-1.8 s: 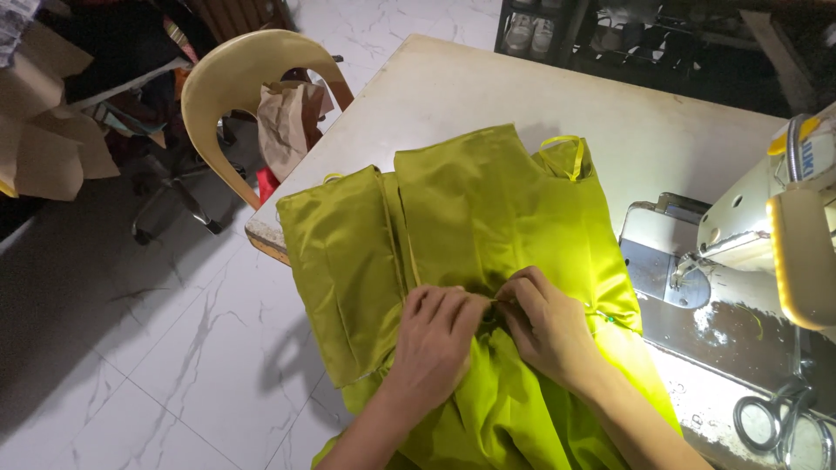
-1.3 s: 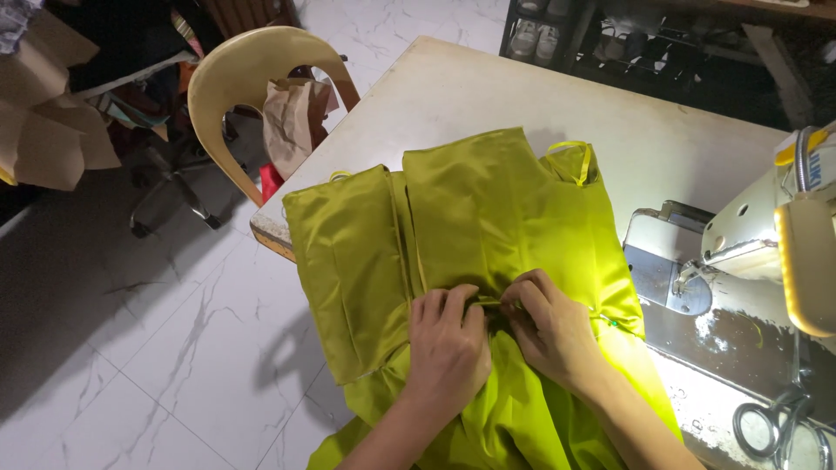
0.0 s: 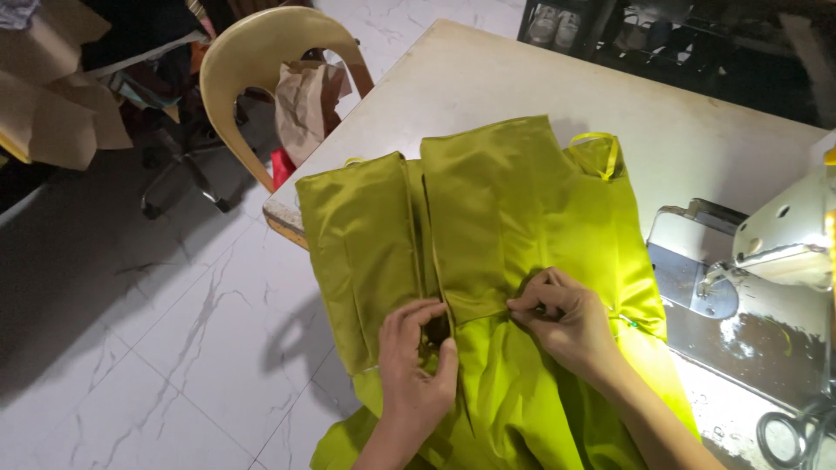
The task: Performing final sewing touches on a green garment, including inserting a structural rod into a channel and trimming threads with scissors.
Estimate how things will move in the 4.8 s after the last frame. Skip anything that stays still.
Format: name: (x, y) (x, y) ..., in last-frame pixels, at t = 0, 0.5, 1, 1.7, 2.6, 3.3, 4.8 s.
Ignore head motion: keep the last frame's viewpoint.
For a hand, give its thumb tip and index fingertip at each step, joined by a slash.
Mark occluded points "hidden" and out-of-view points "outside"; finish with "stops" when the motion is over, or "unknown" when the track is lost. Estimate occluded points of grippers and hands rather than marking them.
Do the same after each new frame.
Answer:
left hand: (450, 339)/(445, 308) (462, 323)/(472, 312) (466, 333)/(459, 322) (489, 314)/(496, 313) (482, 141)/(472, 141) (472, 181)/(494, 160) (495, 297)/(495, 289)
right hand: (510, 311)/(509, 310) (507, 308)/(509, 311) (512, 314)/(505, 307) (521, 319)/(506, 311) (507, 325)/(499, 309) (498, 334)/(500, 312) (502, 359)/(496, 311)

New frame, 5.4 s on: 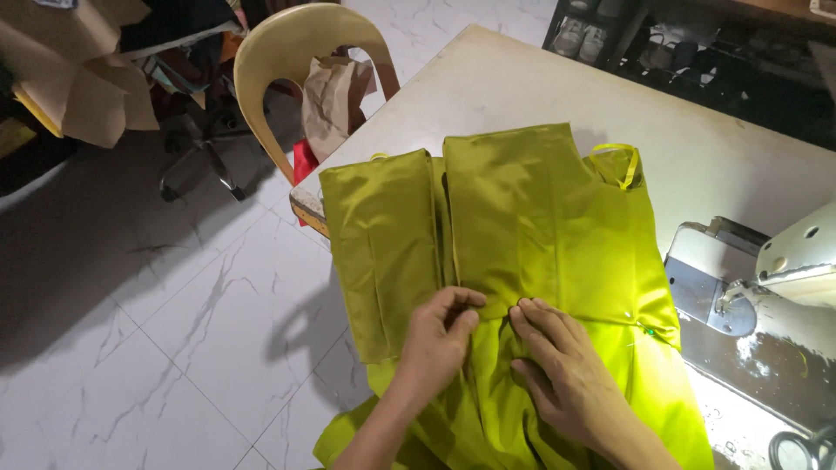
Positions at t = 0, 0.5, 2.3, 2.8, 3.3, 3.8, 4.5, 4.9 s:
lime green satin dress: (506, 294) (508, 294) (504, 273) (510, 289) stops
left hand: (471, 310)/(484, 306) (483, 320)/(481, 312) (501, 311)/(482, 307) (516, 312)/(493, 314) (517, 313)/(496, 314) (518, 313)/(496, 314) (514, 311)/(494, 315) (515, 314)/(503, 312)
right hand: (512, 363)/(509, 315) (518, 365)/(512, 316) outside unknown

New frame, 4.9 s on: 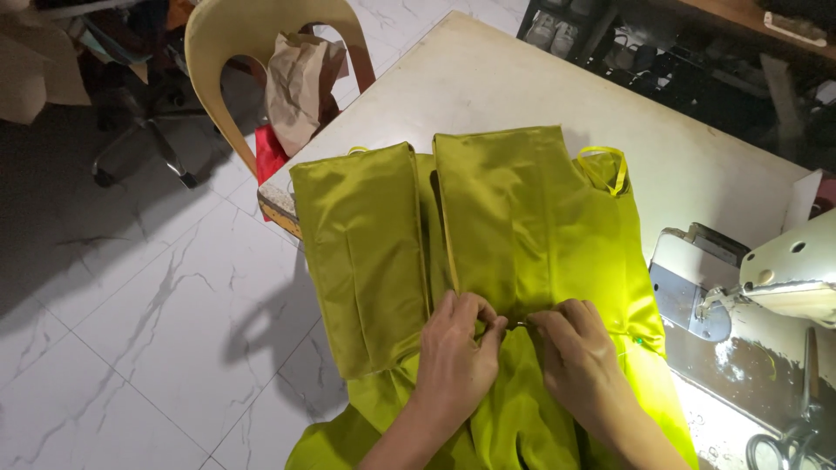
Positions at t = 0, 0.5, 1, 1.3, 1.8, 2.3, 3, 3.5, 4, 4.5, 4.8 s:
small sewing pin: (519, 324) (540, 331) (553, 329) (555, 330) (554, 330) (555, 332) (561, 341) (561, 341) hidden hidden hidden
left hand: (502, 324)/(491, 323) (501, 322)/(522, 316) (509, 322)/(533, 316) (538, 331)/(538, 317) (541, 331)/(541, 318) (534, 330)/(533, 317) (511, 326)/(511, 314) (479, 329)/(478, 302) (538, 327)/(562, 315) (559, 323)/(568, 315) (555, 321)/(563, 316)
right hand: (538, 329)/(531, 320) (549, 327)/(544, 329) (552, 325)/(550, 330) (554, 327)/(553, 332) (552, 328)/(553, 332) (552, 331)/(552, 336) (615, 327)/(618, 326) (613, 342)/(607, 318) (607, 344)/(608, 317) (608, 347)/(605, 315) (606, 347)/(593, 317)

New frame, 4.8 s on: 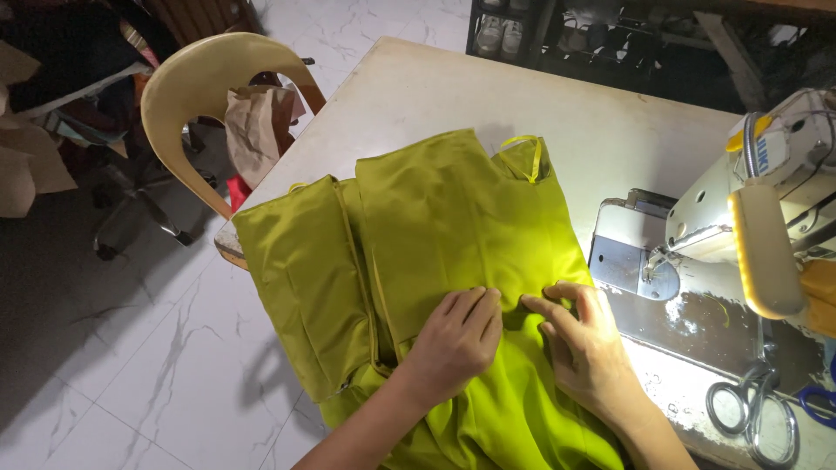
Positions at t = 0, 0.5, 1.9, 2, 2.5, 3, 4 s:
left hand: (491, 309)/(496, 302) (468, 328)/(493, 307) (477, 327)/(491, 313) (478, 326)/(493, 310) (476, 313)/(474, 319) (460, 140)/(464, 137) (487, 305)/(495, 302)
right hand: (550, 324)/(530, 298) (515, 397)/(492, 375) (513, 354)/(503, 312) (511, 356)/(501, 313) (500, 357)/(496, 316) (500, 356)/(498, 315) (499, 363)/(502, 331)

